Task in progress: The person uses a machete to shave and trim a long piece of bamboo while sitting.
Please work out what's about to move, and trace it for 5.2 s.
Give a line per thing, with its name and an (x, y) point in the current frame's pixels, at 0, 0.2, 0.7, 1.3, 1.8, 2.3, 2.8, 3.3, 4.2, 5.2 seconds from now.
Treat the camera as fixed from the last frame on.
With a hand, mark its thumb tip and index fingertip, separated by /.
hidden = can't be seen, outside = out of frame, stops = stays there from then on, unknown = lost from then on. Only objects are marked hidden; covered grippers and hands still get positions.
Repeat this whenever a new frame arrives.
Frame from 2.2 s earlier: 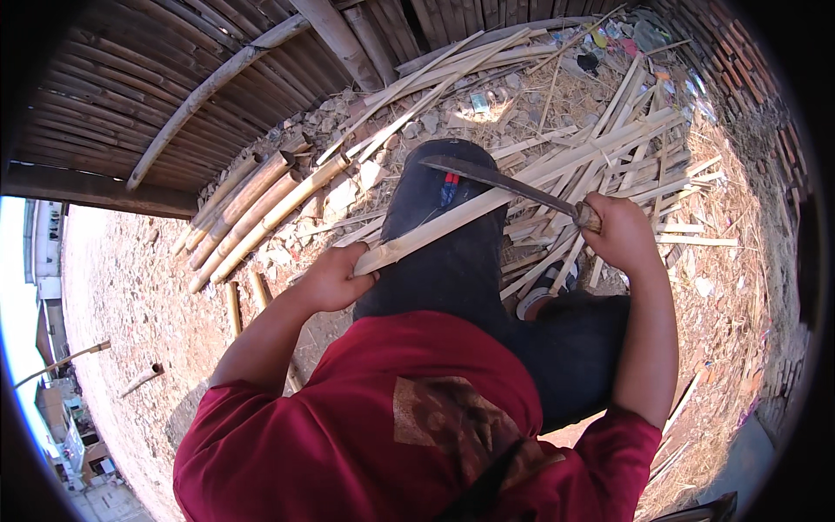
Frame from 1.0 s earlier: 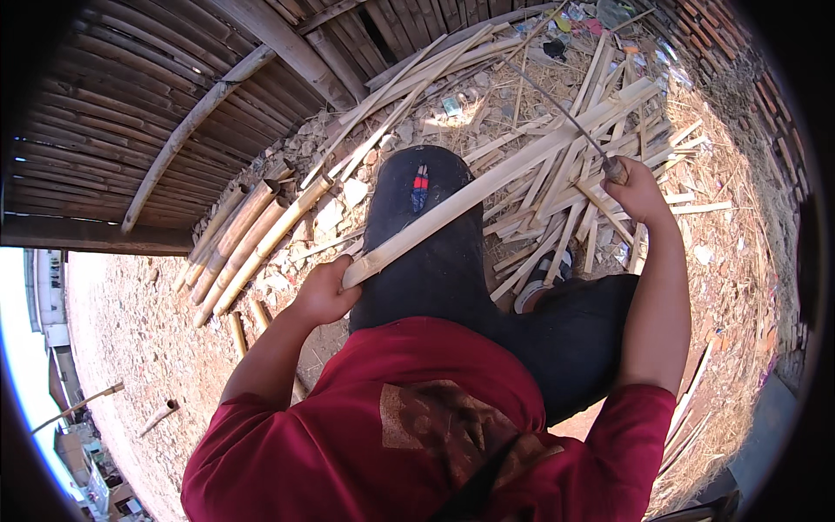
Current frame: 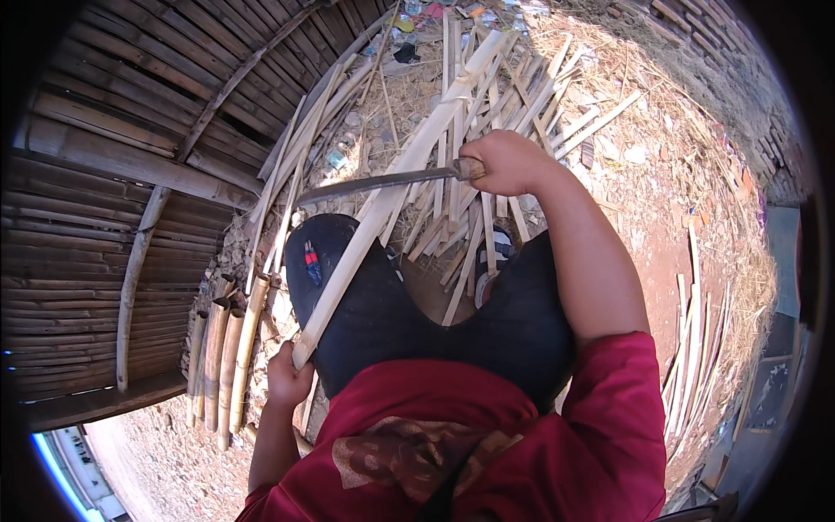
machete with wooden handle: (394, 180) (448, 84) (465, 75) (465, 88) (519, 58) (435, 135) (440, 112) (432, 135) (476, 83) (480, 52)
long split bamboo strip: (398, 180) (400, 181) (402, 181) (402, 191) (407, 182) (397, 182) (363, 165) (351, 160) (353, 168) (414, 169)
left hand: (306, 363)/(300, 355) (305, 361)/(298, 353) (302, 358)/(296, 351) (299, 356)/(290, 345) (299, 354)/(291, 345) (299, 358)/(292, 350) (290, 347)/(278, 338) (277, 340)/(265, 333) (271, 346)/(260, 339) (293, 346)/(276, 335)
right hand: (481, 177)/(477, 163) (505, 134)/(503, 116) (524, 129)/(521, 110) (534, 132)/(527, 115) (549, 118)/(552, 102) (513, 160)/(508, 141) (509, 163)/(509, 140) (508, 171)/(506, 142) (532, 129)/(537, 113) (456, 109)/(460, 114)

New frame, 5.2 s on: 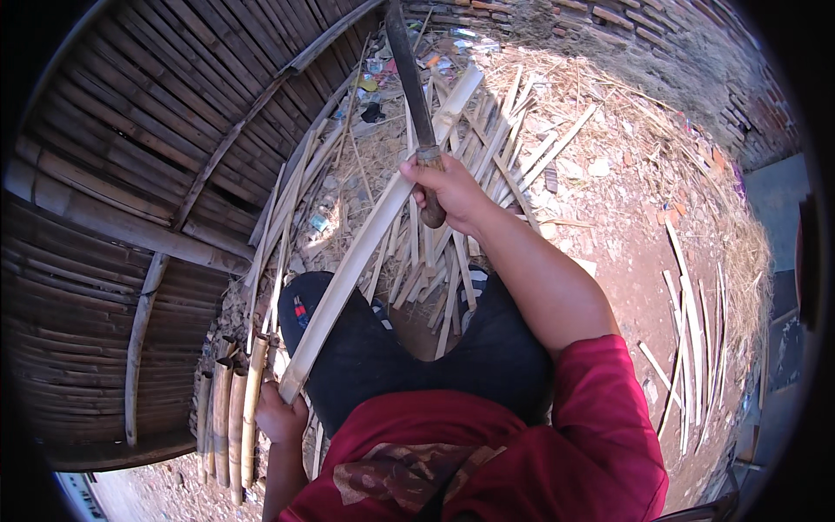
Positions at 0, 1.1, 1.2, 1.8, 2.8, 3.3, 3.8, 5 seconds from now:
machete with wooden handle: (417, 111) (379, 129) (358, 181) (359, 238) (348, 253) (353, 232) (356, 214) (347, 252)
long split bamboo strip: (378, 224) (354, 239) (348, 240) (364, 250) (363, 240) stops
left hand: (293, 394)/(276, 385) (317, 407)/(321, 423) (312, 406)/(324, 424) (320, 406)/(317, 424) (318, 412)/(318, 423) (315, 410)/(317, 425) (312, 409)/(315, 427) (305, 399)/(316, 422)
right hand: (403, 167)/(410, 169) (419, 190)/(435, 180) (419, 215)/(428, 194) (427, 235)/(427, 217) (420, 243)/(421, 223) (425, 232)/(426, 214) (427, 224)/(429, 204) (425, 230)/(423, 221)

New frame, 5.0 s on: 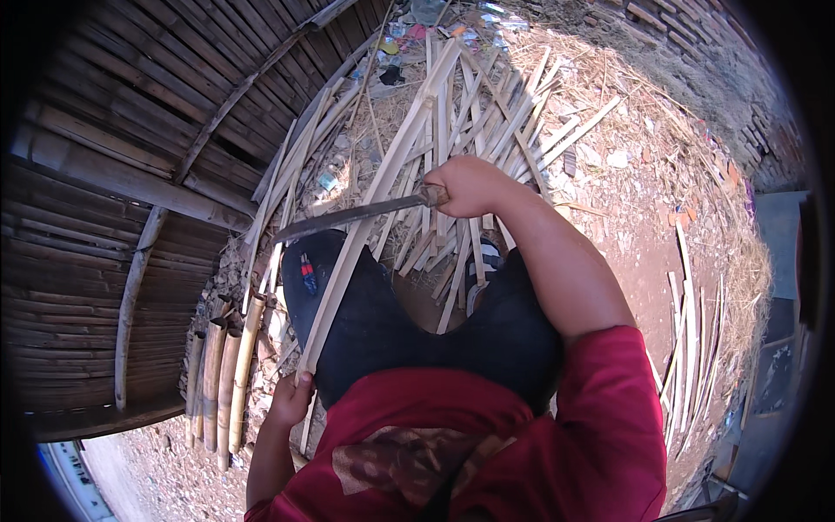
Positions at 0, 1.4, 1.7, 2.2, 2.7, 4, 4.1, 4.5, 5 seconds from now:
machete with wooden handle: (363, 211) (442, 75) (388, 204) (364, 234) (408, 128) (358, 187) (347, 251) (347, 211) (354, 187)
long split bamboo strip: (376, 202) (382, 206) (400, 207) (379, 208) (386, 224) (355, 212) (361, 215) (359, 210) (368, 207)
left hand: (304, 365)/(312, 389) (313, 374)/(311, 388) (321, 379)/(311, 387) (304, 375)/(307, 395) (296, 391)/(297, 406) (296, 376)/(311, 406) (299, 379)/(311, 406) (304, 380)/(312, 405) (312, 383)/(313, 399)
right hand: (448, 196)/(446, 187) (482, 134)/(488, 128) (471, 192)/(471, 174) (448, 205)/(444, 190) (483, 150)/(488, 138) (435, 201)/(433, 189) (424, 217)/(425, 207) (433, 205)/(429, 193) (442, 187)/(441, 177)

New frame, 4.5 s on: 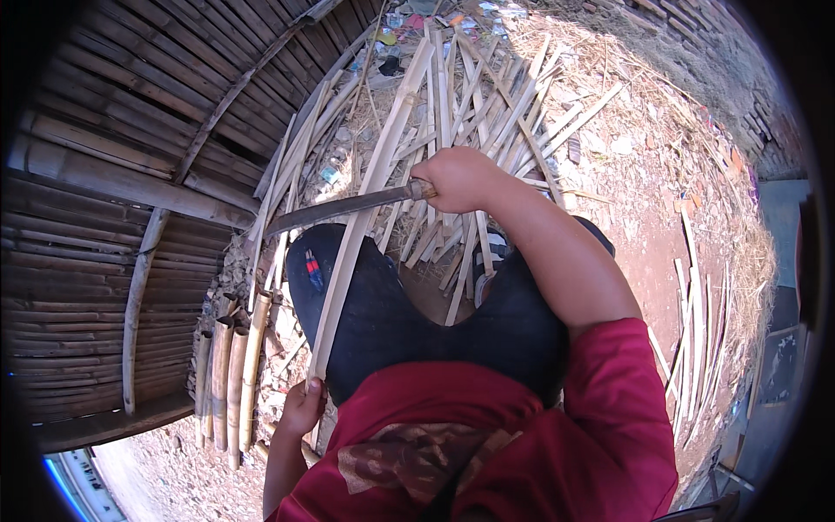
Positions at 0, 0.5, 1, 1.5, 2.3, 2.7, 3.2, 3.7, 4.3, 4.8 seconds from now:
machete with wooden handle: (352, 204) (358, 180) (370, 212) (370, 222) (472, 54) (388, 175) (375, 187) (359, 212) (353, 255) (386, 165)
long split bamboo strip: (364, 202) (373, 199) (391, 200) (391, 201) (388, 206) (391, 201) (384, 195) (378, 200) (374, 206) (361, 213)
left hand: (313, 377)/(322, 402) (321, 380)/(323, 396) (328, 380)/(321, 391) (325, 378)/(318, 389) (324, 376)/(320, 388) (322, 379)/(319, 389) (322, 376)/(322, 388) (317, 376)/(320, 393) (308, 373)/(316, 396) (306, 372)/(312, 381)
right hand: (439, 195)/(435, 184) (449, 177)/(447, 167) (461, 180)/(458, 167) (455, 192)/(457, 175) (495, 124)/(500, 113) (470, 171)/(470, 153) (461, 175)/(464, 159) (445, 194)/(446, 178) (428, 217)/(429, 203) (457, 189)/(461, 166)

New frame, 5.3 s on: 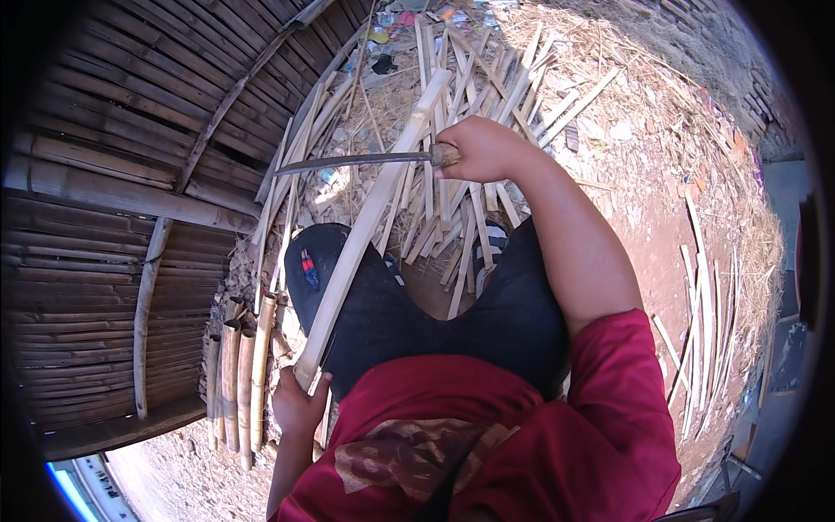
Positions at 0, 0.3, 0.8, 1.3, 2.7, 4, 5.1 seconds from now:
machete with wooden handle: (368, 158) (344, 209) (341, 201) (344, 191) (352, 164) (371, 169) (373, 160)
long split bamboo strip: (367, 219) (350, 200) (355, 199) (363, 207) (367, 201) (383, 207) (367, 201)
left hand: (325, 377)/(298, 373) (327, 382)/(326, 382) (330, 380)/(332, 374) (324, 382)/(323, 374) (322, 382)/(325, 370) (325, 382)/(319, 377) (324, 375)/(315, 372)
right hand: (442, 175)/(450, 156) (424, 211)/(427, 188) (426, 203)/(423, 190) (425, 196)/(423, 180) (431, 182)/(436, 161) (455, 168)/(451, 159) (454, 170)/(447, 161)

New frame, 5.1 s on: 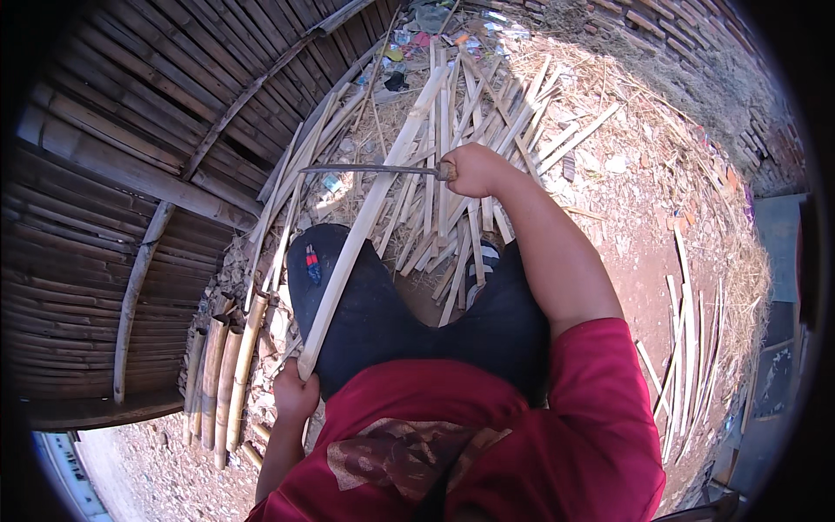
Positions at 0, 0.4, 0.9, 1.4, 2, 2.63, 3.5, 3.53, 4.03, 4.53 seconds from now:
machete with wooden handle: (381, 168) (402, 140) (405, 129) (421, 110) (451, 85) (454, 89) (360, 198) (375, 168) (351, 222) (359, 202)
right hand: (456, 185)/(450, 177) (464, 176)/(460, 168) (470, 160)/(463, 148) (479, 161)/(475, 151) (489, 136)/(488, 126) (481, 143)/(483, 133) (433, 214)/(435, 202) (441, 204)/(444, 194) (428, 205)/(429, 191) (444, 205)/(435, 194)

